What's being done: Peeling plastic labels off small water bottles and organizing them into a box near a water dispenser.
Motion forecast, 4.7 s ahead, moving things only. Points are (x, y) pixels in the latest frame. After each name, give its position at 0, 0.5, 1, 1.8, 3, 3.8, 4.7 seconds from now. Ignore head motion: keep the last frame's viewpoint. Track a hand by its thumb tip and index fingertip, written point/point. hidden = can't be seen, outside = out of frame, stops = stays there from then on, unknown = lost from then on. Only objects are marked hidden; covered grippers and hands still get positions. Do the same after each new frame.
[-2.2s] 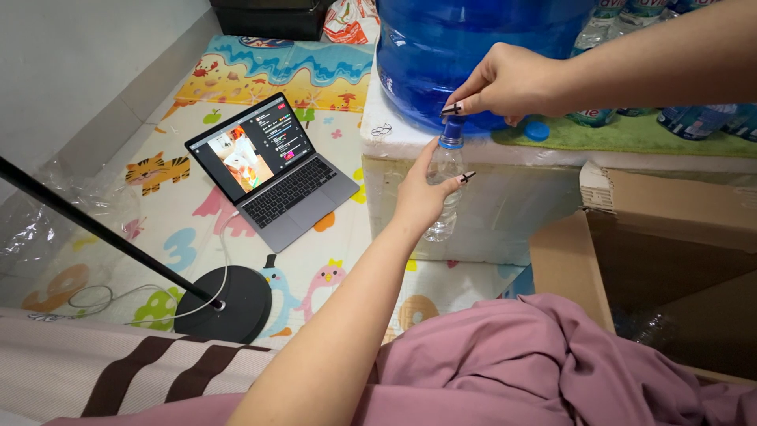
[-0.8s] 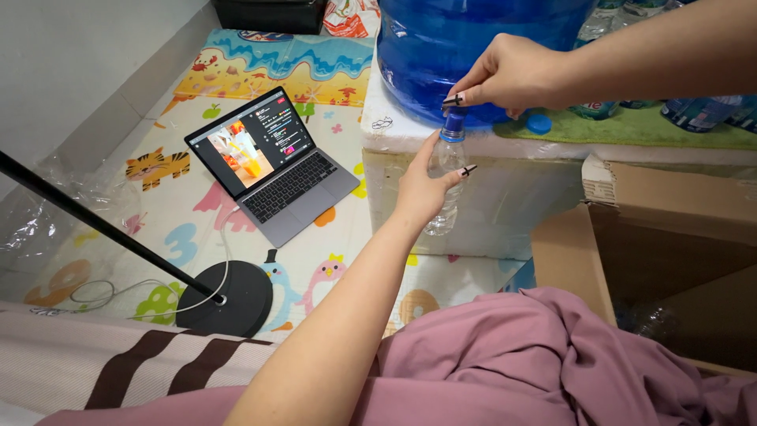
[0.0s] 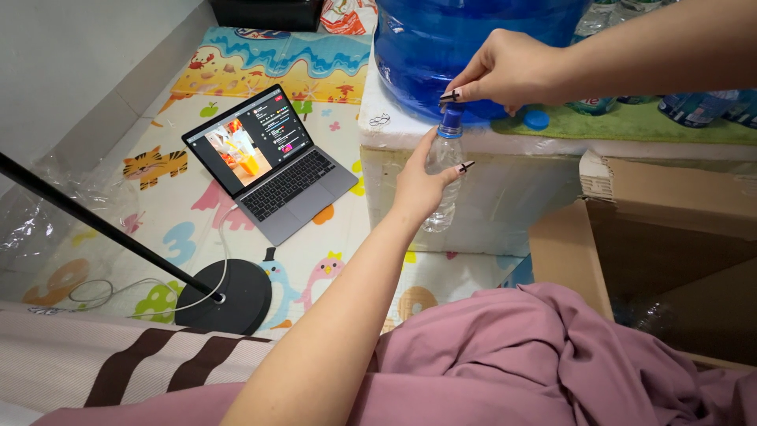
small clear plastic water bottle: (444, 180) (443, 179) (443, 179) (444, 181) (455, 188) (467, 169) (458, 194)
blue bottle cap: (536, 120) (536, 120) (536, 120) (536, 120) (535, 119) (492, 91) (477, 124)
left hand: (460, 168)/(439, 126) (460, 166)/(439, 125) (460, 167)/(439, 125) (460, 168)/(440, 125) (472, 188)/(450, 148) (488, 172)/(468, 113) (466, 195)/(452, 121)
right hand: (455, 97)/(453, 98) (454, 95)/(453, 96) (454, 97)/(453, 98) (454, 96)/(453, 98) (535, 131)/(537, 104) (514, 99)/(483, 62) (496, 135)/(461, 108)

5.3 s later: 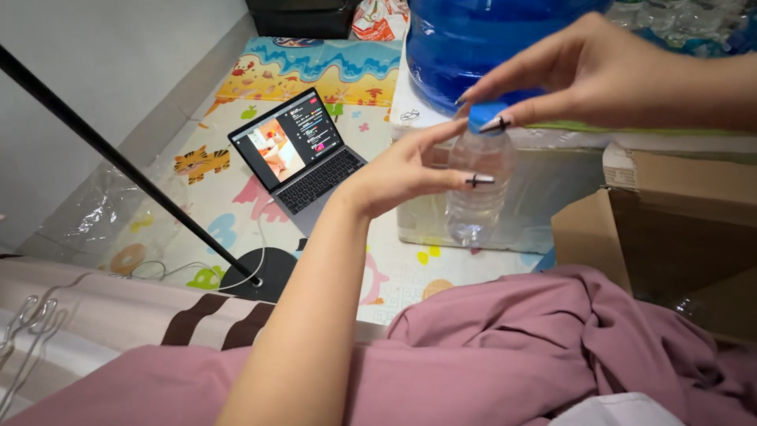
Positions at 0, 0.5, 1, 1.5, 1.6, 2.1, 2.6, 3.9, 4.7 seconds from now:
small clear plastic water bottle: (479, 181) (469, 192) (478, 191) (488, 163) (491, 161) (556, 149) (656, 137) (645, 145) (625, 172)
blue bottle cap: (488, 116) (480, 135) (479, 127) (506, 92) (509, 88) (589, 83) (745, 50) (741, 79) (717, 91)
left hand: (469, 180)/(467, 121) (459, 196)/(465, 138) (457, 191)/(479, 137) (495, 161)/(483, 104) (514, 158)/(487, 111) (621, 146)/(539, 123) (743, 146)/(692, 77) (709, 155)/(692, 78) (666, 35)/(670, 40)
right hand: (505, 130)/(469, 98) (486, 165)/(456, 125) (491, 141)/(460, 123) (498, 106)/(488, 89) (501, 98)/(496, 89) (580, 95)/(574, 89) (742, 64)/(732, 50) (751, 114)/(733, 74) outside

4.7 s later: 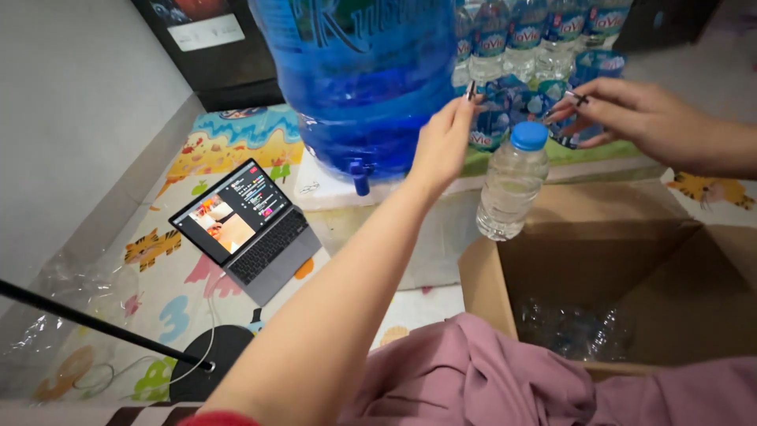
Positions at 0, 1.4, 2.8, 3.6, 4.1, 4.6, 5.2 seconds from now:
blue plastic bottle label: hidden hidden (545, 217) (560, 216) (573, 254) (562, 245) (564, 254)
left hand: (466, 100)/(484, 98) (468, 94)/(477, 84) (532, 212)/(523, 193) (526, 246)/(512, 190) (583, 236)/(619, 208) (553, 238)/(544, 243) (528, 248)/(541, 263)
right hand: (577, 107)/(552, 113) (524, 64)/(516, 61) (614, 262)/(581, 222) (596, 216)/(562, 201) (592, 212)/(564, 214) (594, 200)/(564, 198) (588, 219)/(557, 214)

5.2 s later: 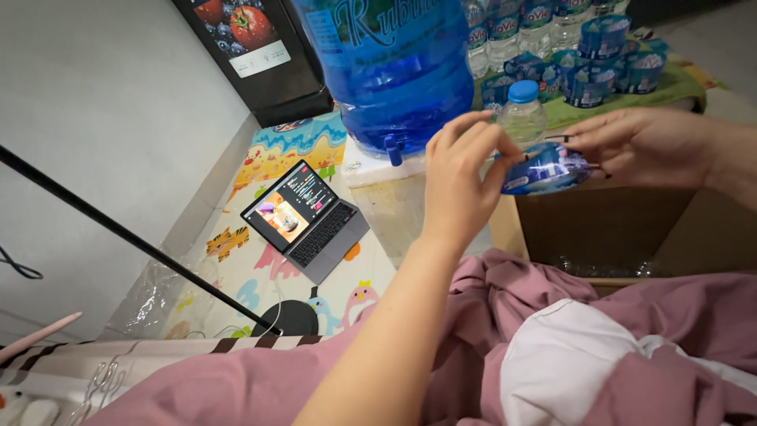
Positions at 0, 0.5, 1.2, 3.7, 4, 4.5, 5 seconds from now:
small clear plastic water bottle: (522, 128) (522, 128) (538, 138) (419, 185) (415, 176) (424, 194) (430, 199)
blue bottle cap: (523, 91) (523, 91) (497, 97) (424, 113) (411, 105) (422, 116) (430, 118)
blue plastic bottle label: (543, 169) (597, 161) (630, 177) (440, 159) (429, 153) (443, 164) (453, 169)
left hand: (504, 156)/(510, 162) (467, 150)/(458, 139) (537, 140)/(486, 132) (421, 157)/(434, 152) (413, 154)/(428, 146) (427, 157)/(448, 154) (431, 165)/(452, 163)
right hand: (570, 147)/(548, 150) (617, 114)/(595, 111) (618, 124)/(608, 120) outside outside outside unknown

